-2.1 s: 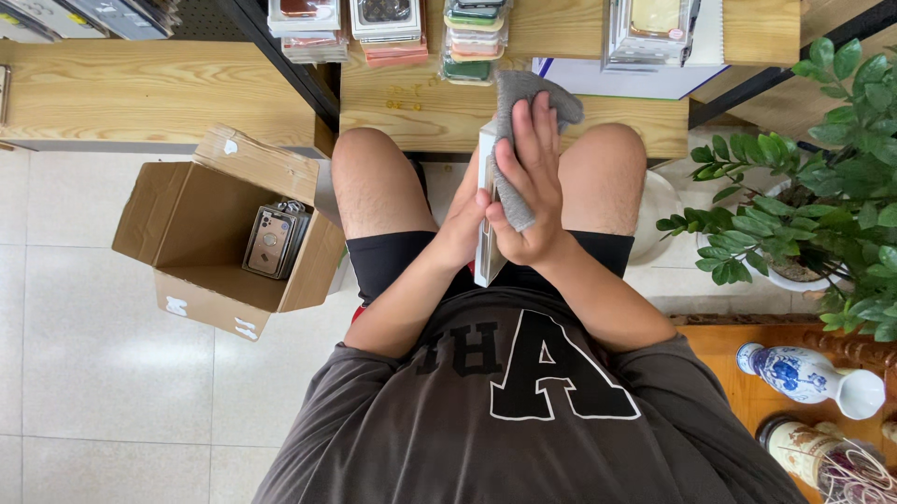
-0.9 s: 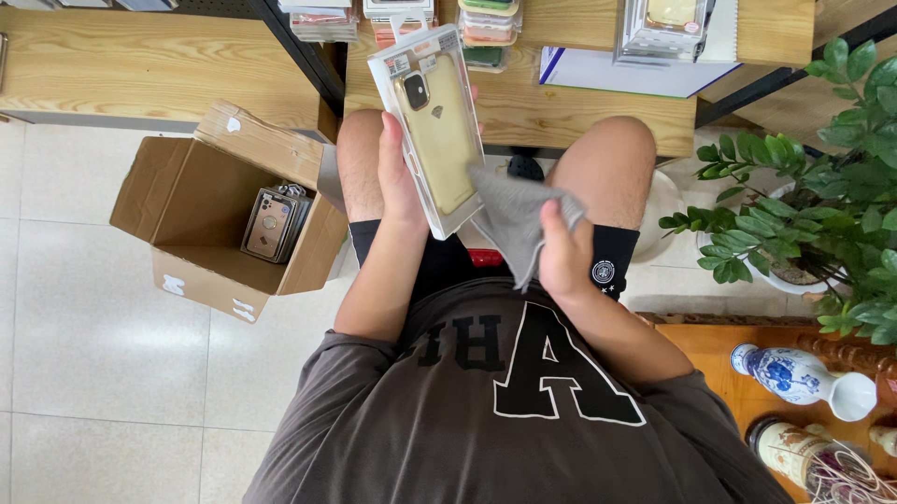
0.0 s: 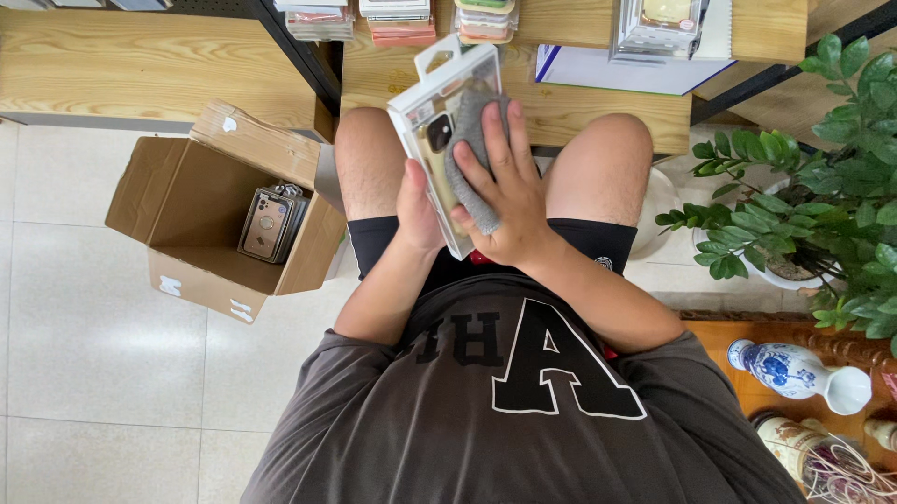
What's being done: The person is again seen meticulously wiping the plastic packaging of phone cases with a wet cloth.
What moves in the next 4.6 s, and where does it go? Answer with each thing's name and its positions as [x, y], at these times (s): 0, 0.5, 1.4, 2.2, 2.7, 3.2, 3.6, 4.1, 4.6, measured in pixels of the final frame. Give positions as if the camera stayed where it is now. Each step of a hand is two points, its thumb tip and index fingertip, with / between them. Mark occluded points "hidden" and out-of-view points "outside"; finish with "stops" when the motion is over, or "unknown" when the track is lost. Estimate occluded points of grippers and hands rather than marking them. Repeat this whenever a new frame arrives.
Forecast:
gray cleaning cloth: [475, 157] [473, 211] [463, 147] [441, 210] [491, 206] [526, 102] [497, 129] [484, 197] [490, 201]
packaged yellow phone case: [448, 147] [398, 127] [455, 175] [404, 139] [376, 136] [470, 163] [448, 156] [384, 131] [394, 129]
left hand: [408, 163]/[458, 118] [348, 147]/[381, 67] [433, 142]/[435, 90] [375, 115]/[367, 79] [300, 105]/[357, 92] [397, 121]/[433, 117] [373, 125]/[411, 117] [296, 117]/[337, 91] [318, 141]/[398, 64]
right hand: [454, 220]/[454, 155] [475, 241]/[466, 205] [463, 189]/[456, 145] [453, 237]/[434, 212] [519, 200]/[509, 189] [518, 125]/[503, 121] [494, 163]/[491, 117] [486, 219]/[484, 186] [501, 202]/[498, 172]

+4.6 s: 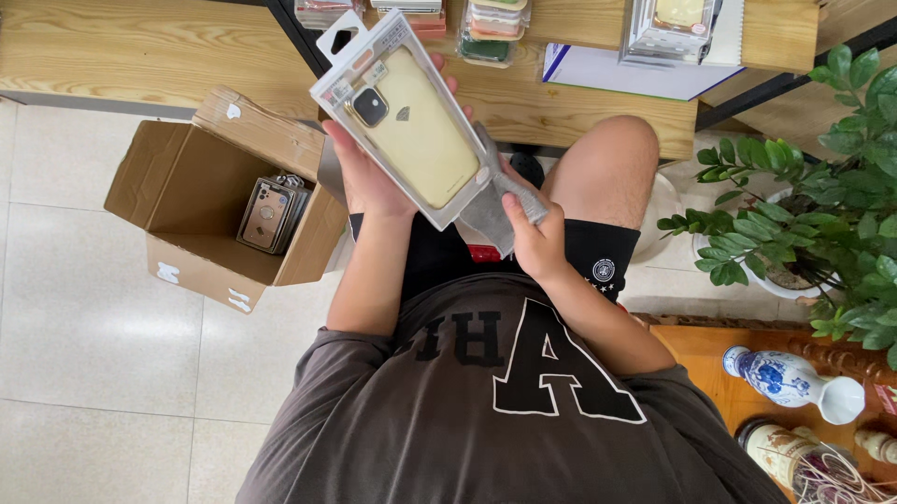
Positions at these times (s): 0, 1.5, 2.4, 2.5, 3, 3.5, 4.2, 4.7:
gray cleaning cloth: [496, 200] [542, 126] [542, 104] [507, 111] [526, 135] [525, 169] [580, 155] [587, 138]
packaged yellow phone case: [404, 123] [457, 139] [462, 146] [447, 147] [446, 145] [435, 131] [469, 148] [491, 176]
left hand: [327, 132]/[411, 58] [515, 182]/[493, 128] [525, 182]/[520, 126] [519, 175]/[493, 138] [525, 173]/[500, 133] [496, 146]/[460, 102] [525, 181]/[509, 138] [487, 217]/[516, 130]
right hand: [506, 201]/[505, 171] [545, 168]/[532, 121] [547, 147]/[563, 94] [534, 151]/[525, 107] [536, 174]/[534, 133] [541, 197]/[538, 161] [578, 173]/[577, 145] [622, 164]/[617, 135]

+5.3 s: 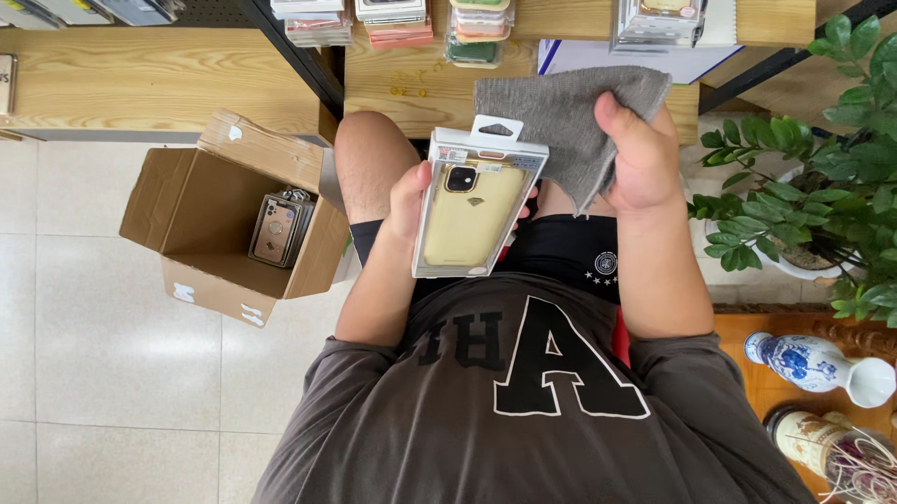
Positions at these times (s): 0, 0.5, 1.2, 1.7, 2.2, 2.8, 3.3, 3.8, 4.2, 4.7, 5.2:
gray cleaning cloth: [572, 119] [561, 130] [589, 113] [527, 179] [509, 176] [470, 125] [459, 235] [568, 154] [473, 134] [464, 209] [513, 211]
packaged yellow phone case: [475, 206] [496, 224] [464, 183] [448, 145] [437, 145] [457, 204] [435, 146] [440, 158] [451, 199] [417, 155] [401, 145]
left hand: [426, 173]/[521, 178] [460, 197]/[536, 162] [399, 133]/[502, 134] [381, 128]/[399, 94] [437, 151]/[426, 84] [416, 148]/[463, 133] [371, 126]/[417, 73] [379, 131]/[423, 75] [406, 157]/[452, 110] [345, 131]/[395, 84] [319, 119]/[360, 73]
right hand: [602, 110]/[589, 78] [586, 131]/[538, 113] [618, 99]/[591, 72] [508, 169]/[502, 161] [535, 174]/[527, 149] [449, 198]/[419, 159] [465, 279]/[428, 266] [613, 177]/[602, 156] [447, 190]/[438, 144] [455, 253]/[447, 215] [536, 205]/[521, 209]

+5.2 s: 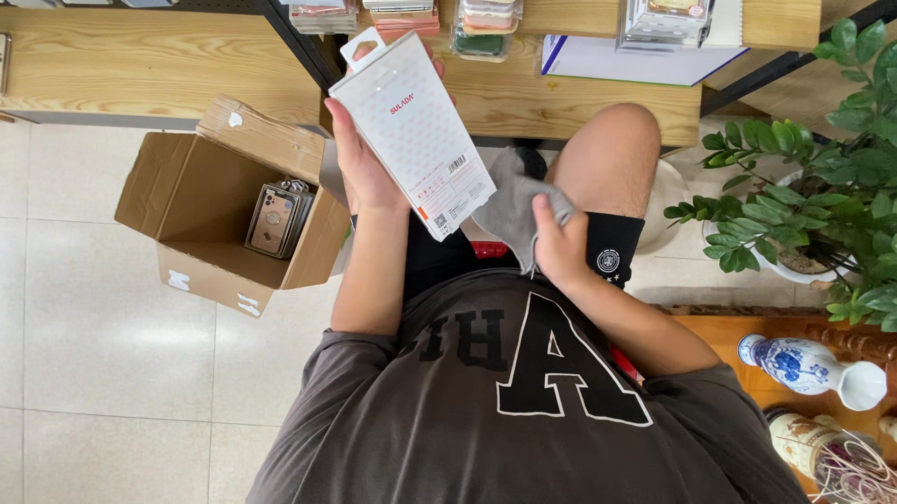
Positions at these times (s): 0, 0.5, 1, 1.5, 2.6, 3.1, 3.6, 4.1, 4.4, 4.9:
gray cleaning cloth: [519, 207] [484, 156] [467, 224] [516, 175] [477, 191] [475, 204] [453, 209] [458, 209] [483, 232] [523, 193]
packaged yellow phone case: [413, 137] [472, 199] [443, 147] [409, 136] [433, 148] [401, 131] [430, 131] [436, 135] [395, 125] [409, 143]
left hand: [332, 108]/[375, 62] [442, 148]/[476, 119] [370, 109]/[430, 73] [331, 117]/[361, 65] [357, 136]/[390, 76] [325, 138]/[346, 67] [388, 158]/[394, 94] [377, 143]/[398, 89] [298, 122]/[328, 61] [317, 117]/[364, 60]
right hand: [542, 203]/[526, 206] [449, 221]/[429, 157] [453, 270]/[412, 247] [541, 167]/[545, 136] [467, 215]/[467, 175] [474, 233]/[462, 196] [448, 239]/[438, 201] [451, 238]/[437, 207] [474, 250]/[476, 222] [541, 180]/[538, 176]

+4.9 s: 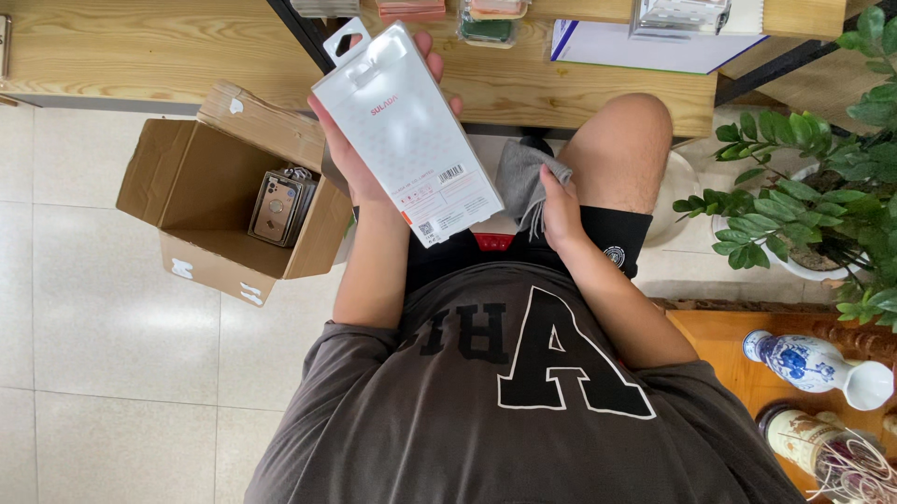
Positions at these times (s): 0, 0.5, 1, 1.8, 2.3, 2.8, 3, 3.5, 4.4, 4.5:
gray cleaning cloth: [527, 185] [568, 97] outside stops
packaged yellow phone case: [408, 134] [442, 134] [464, 110] outside outside outside outside outside [534, 55] [494, 115]
stack of packaged phone cases: [680, 17] [680, 17] [680, 17] [680, 17] [680, 17] [680, 17] [668, 2] [662, 30] [526, 64] [495, 94]
left hand: [313, 107]/[362, 48] [363, 92]/[423, 55] [413, 77]/[449, 46] [591, 81]/[594, 68] [587, 97]/[588, 78] outside outside outside [495, 129]/[478, 47] [456, 185]/[419, 76]
right hand: [546, 172]/[543, 167] [598, 87]/[584, 81] [558, 30]/[557, 25] [699, 14]/[698, 10] outside outside outside [715, 14]/[693, 25] [566, 122]/[584, 63] [517, 184]/[555, 90]

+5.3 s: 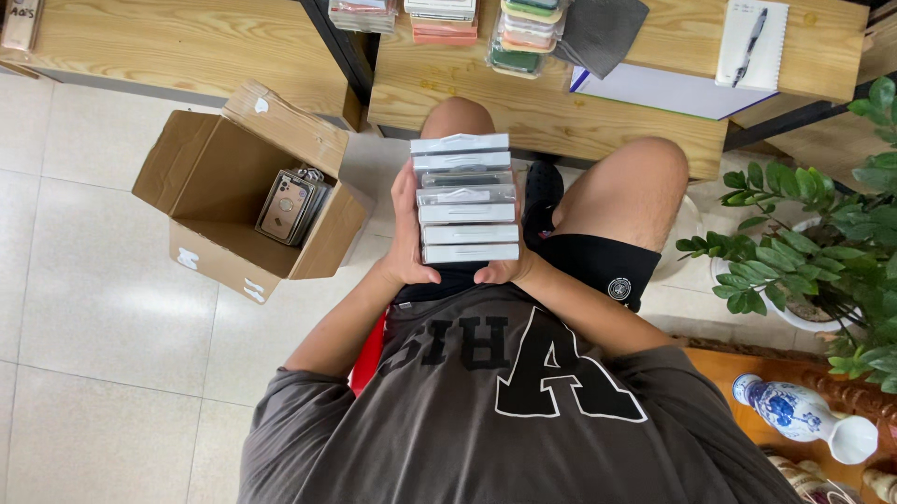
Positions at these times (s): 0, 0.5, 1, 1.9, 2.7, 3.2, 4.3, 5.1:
packaged yellow phone case: [469, 253] [469, 249] [475, 219] [453, 234] [446, 236] [445, 231] [459, 229] [459, 231]
stack of packaged phone cases: [464, 193] [470, 187] [527, 180] [524, 201] [511, 201] [508, 198] [507, 196] [455, 153]
left hand: [444, 297]/[408, 178] [446, 285]/[409, 170] [427, 198]/[478, 174] [432, 203]/[484, 196] [428, 199]/[473, 190] [429, 195]/[473, 188] [437, 188]/[495, 182] [439, 248]/[389, 152]
right hand: [465, 293]/[509, 210] [477, 266]/[516, 175] [491, 233]/[544, 161] [533, 253]/[547, 206] [522, 251]/[518, 216] [529, 249]/[504, 228] [496, 261]/[473, 247] [472, 251]/[477, 170]

